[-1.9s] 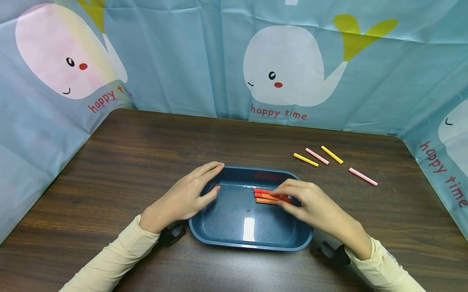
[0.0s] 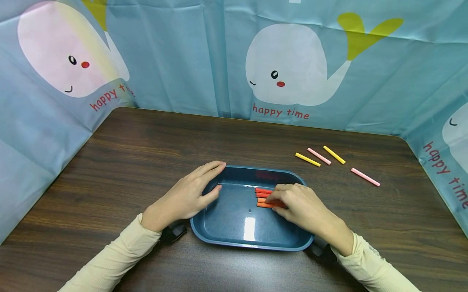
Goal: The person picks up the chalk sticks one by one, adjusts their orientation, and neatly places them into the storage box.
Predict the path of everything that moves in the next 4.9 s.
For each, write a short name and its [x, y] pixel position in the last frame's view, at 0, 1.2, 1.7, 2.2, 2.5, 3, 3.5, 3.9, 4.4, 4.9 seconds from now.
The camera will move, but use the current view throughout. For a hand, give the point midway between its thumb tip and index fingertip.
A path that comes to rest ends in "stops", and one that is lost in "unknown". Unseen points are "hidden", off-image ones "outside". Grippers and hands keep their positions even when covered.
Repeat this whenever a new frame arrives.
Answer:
right hand: [266, 208] [268, 198] [284, 186] [294, 176] [295, 170] [297, 164] [298, 160] [299, 160] [300, 162] [301, 164]

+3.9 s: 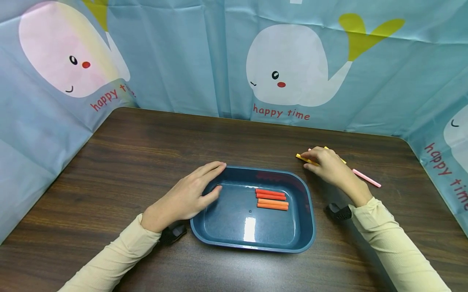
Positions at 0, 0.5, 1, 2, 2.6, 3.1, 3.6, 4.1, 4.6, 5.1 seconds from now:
yellow chalk stick: [308, 161] [308, 163] [308, 165] [310, 168] [310, 173] [301, 181] [291, 191] [279, 199] [275, 205] [272, 209]
right hand: [300, 161] [300, 163] [302, 164] [305, 168] [305, 174] [297, 183] [283, 193] [271, 200] [267, 207] [264, 212]

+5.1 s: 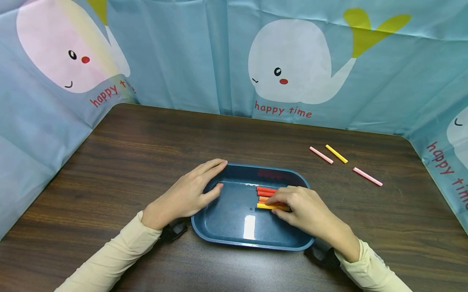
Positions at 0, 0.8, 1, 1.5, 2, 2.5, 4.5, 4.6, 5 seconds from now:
right hand: [265, 210] [268, 210] [268, 210] [265, 210] [266, 208] [278, 195] [327, 153] stops

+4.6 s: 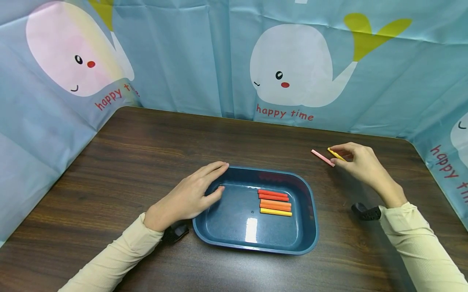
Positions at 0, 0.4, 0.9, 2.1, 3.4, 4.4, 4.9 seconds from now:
yellow chalk stick: [339, 157] [338, 156] [338, 156] [335, 160] [320, 175] [288, 197] [277, 208]
right hand: [329, 155] [331, 154] [331, 155] [331, 159] [315, 177] [282, 199] [271, 210]

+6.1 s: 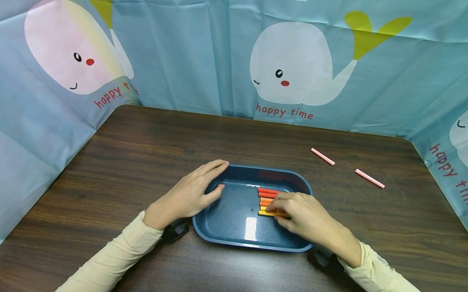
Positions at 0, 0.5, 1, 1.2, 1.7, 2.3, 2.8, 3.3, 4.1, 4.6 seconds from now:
right hand: [267, 217] [266, 217] [266, 210] [270, 206] [284, 189] [300, 170] [311, 161] [317, 157] stops

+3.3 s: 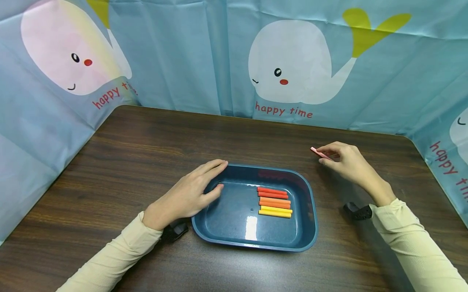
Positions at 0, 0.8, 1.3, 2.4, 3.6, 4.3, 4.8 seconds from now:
pink chalk stick: [322, 155] [322, 158] [322, 159] [320, 164] [299, 182] [280, 199] [275, 209]
right hand: [316, 156] [316, 156] [316, 159] [315, 164] [294, 185] [273, 201] [267, 212]

